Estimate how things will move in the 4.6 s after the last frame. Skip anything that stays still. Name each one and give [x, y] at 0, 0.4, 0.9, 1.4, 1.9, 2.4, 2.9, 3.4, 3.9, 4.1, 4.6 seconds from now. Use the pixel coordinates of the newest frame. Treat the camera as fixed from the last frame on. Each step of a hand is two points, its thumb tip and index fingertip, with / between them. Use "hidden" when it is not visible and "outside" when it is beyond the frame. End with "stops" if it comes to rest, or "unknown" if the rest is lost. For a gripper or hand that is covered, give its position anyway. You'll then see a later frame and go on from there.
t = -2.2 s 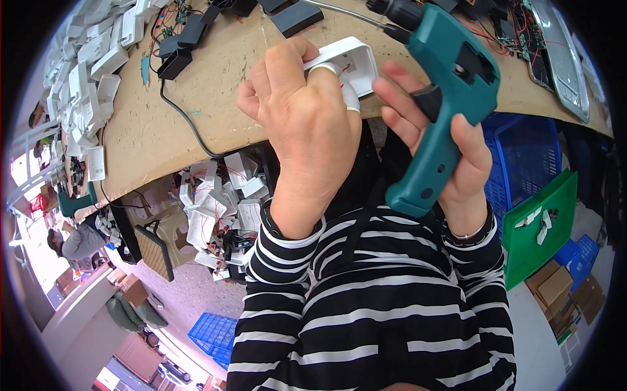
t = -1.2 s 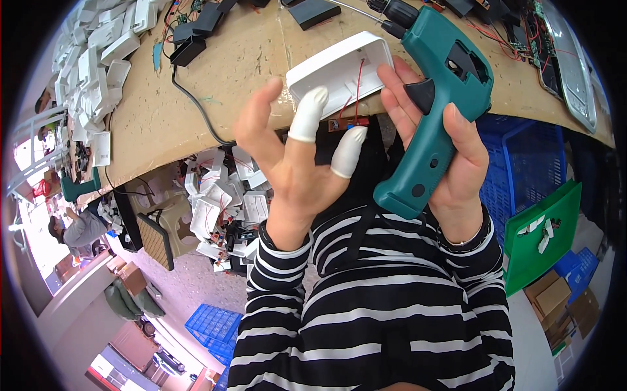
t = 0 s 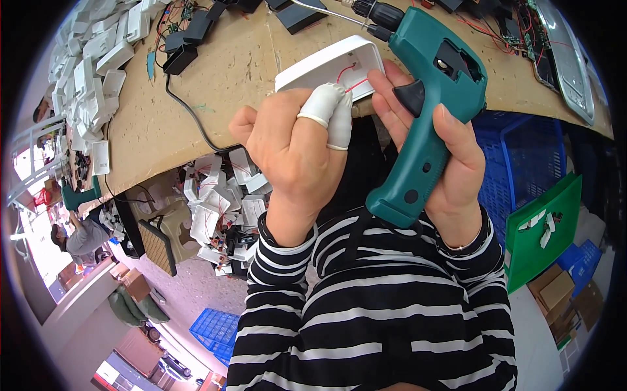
teal soldering gun: [438, 78] [466, 94] [522, 222] [486, 199] [480, 180] stops
white plastic housing: [330, 74] [345, 73] stops
black box with circuit board and red wires: [348, 88] [351, 75] [351, 67] stops
left hand: [339, 103]/[329, 90] [341, 92]/[335, 85] stops
right hand: [443, 100]/[413, 60] [467, 127]/[436, 74] [474, 264]/[489, 198] [444, 244]/[458, 186] [441, 224]/[454, 173] [442, 213]/[449, 194] [442, 214]/[449, 195] [442, 225]/[454, 174] [442, 216]/[449, 198] [441, 214]/[449, 198] [443, 225]/[457, 173]

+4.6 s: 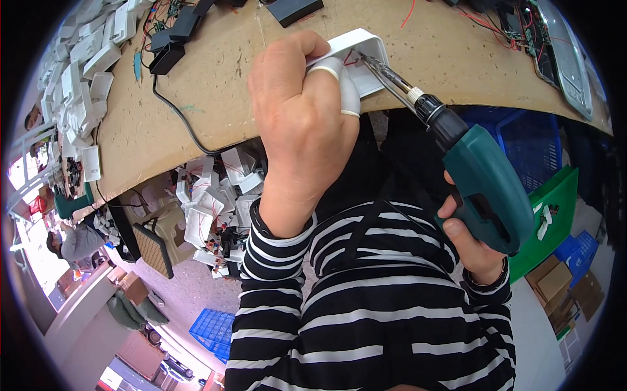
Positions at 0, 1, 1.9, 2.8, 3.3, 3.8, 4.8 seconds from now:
teal soldering gun: [484, 179] [500, 197] [545, 173] [540, 142] [533, 123] [548, 125] [560, 146]
white plastic housing: [344, 64] [345, 66] [168, 266] hidden hidden hidden hidden
white plastic housing: [90, 163] [90, 163] [90, 163] [90, 163] [98, 155] [142, 132] [365, 39]
black box with circuit board and red wires: [349, 60] [350, 62] [202, 272] hidden hidden hidden hidden
left hand: [333, 86]/[327, 79] [335, 86]/[331, 74] [173, 269]/[166, 259] [135, 192]/[118, 190] [94, 158]/[92, 155] [141, 137]/[122, 116] outside
right hand: [445, 224]/[459, 171] [449, 244]/[473, 181] [509, 205]/[513, 138] [502, 181]/[517, 109] [492, 166]/[506, 95] [508, 168]/[519, 91] [528, 181]/[541, 113]

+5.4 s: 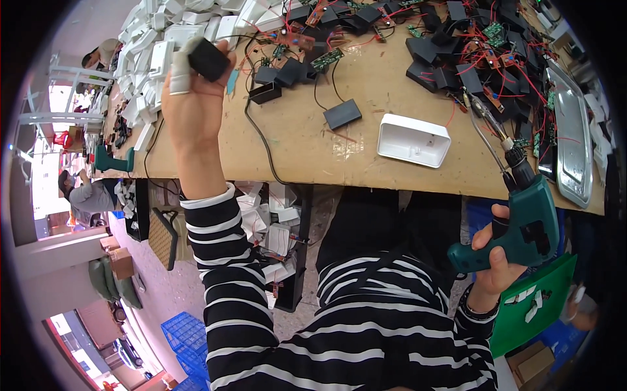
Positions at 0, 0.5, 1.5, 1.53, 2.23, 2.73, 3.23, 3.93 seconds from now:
teal soldering gun: [530, 225] [529, 227] [528, 237] [526, 237] [522, 234] [521, 234] [518, 234] [489, 204]
black box with circuit board and red wires: [208, 60] [153, 43] [240, 143] [240, 143] [245, 133] [243, 135] [239, 137] [405, 219]
left hand: [179, 55]/[204, 40] [103, 67]/[123, 33] [306, 150]/[315, 126] [306, 152]/[316, 129] [303, 159]/[306, 156] [302, 170]/[313, 160] [293, 180]/[301, 170] [397, 220]/[399, 210]
right hand: [499, 247]/[521, 201] [496, 249]/[521, 200] [489, 262]/[518, 211] [489, 261]/[518, 211] [486, 262]/[516, 209] [485, 261]/[513, 210] [482, 260]/[509, 208] [439, 231]/[477, 181]

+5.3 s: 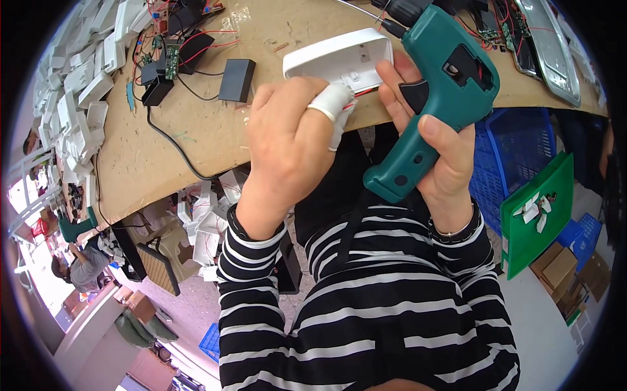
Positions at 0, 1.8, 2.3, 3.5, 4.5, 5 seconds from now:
teal soldering gun: [449, 76] [490, 180] [488, 177] [492, 180] [523, 199] [525, 187]
white plastic housing: [338, 63] [354, 61] [355, 61] [354, 60] stops
black box with circuit board and red wires: [357, 95] [356, 65] stops
left hand: [340, 102]/[339, 89] [350, 76]/[340, 69] [353, 76]/[340, 71] [349, 77]/[339, 72] [347, 76]/[339, 69] [350, 90]/[347, 75]
right hand: [427, 111]/[423, 50] [446, 227]/[465, 165] [446, 224]/[465, 163] [446, 226]/[462, 178] [473, 243]/[497, 177] [480, 227]/[500, 168]

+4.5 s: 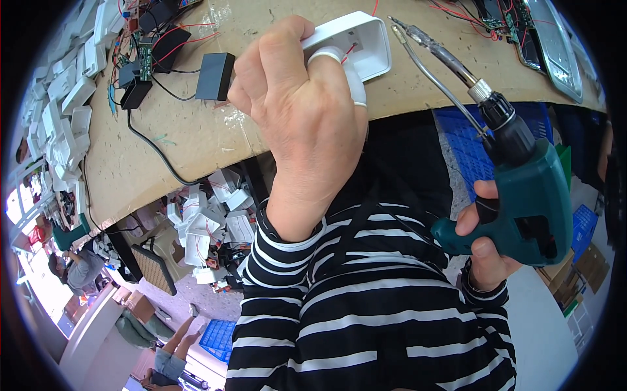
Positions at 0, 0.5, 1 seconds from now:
teal soldering gun: [529, 205] [532, 192] [532, 183]
white plastic housing: [344, 49] [339, 51] [323, 56]
left hand: [335, 68]/[327, 60] [340, 83]/[336, 66] [328, 108]/[332, 73]
right hand: [474, 251]/[501, 180] [482, 235]/[505, 170] [485, 222]/[510, 150]

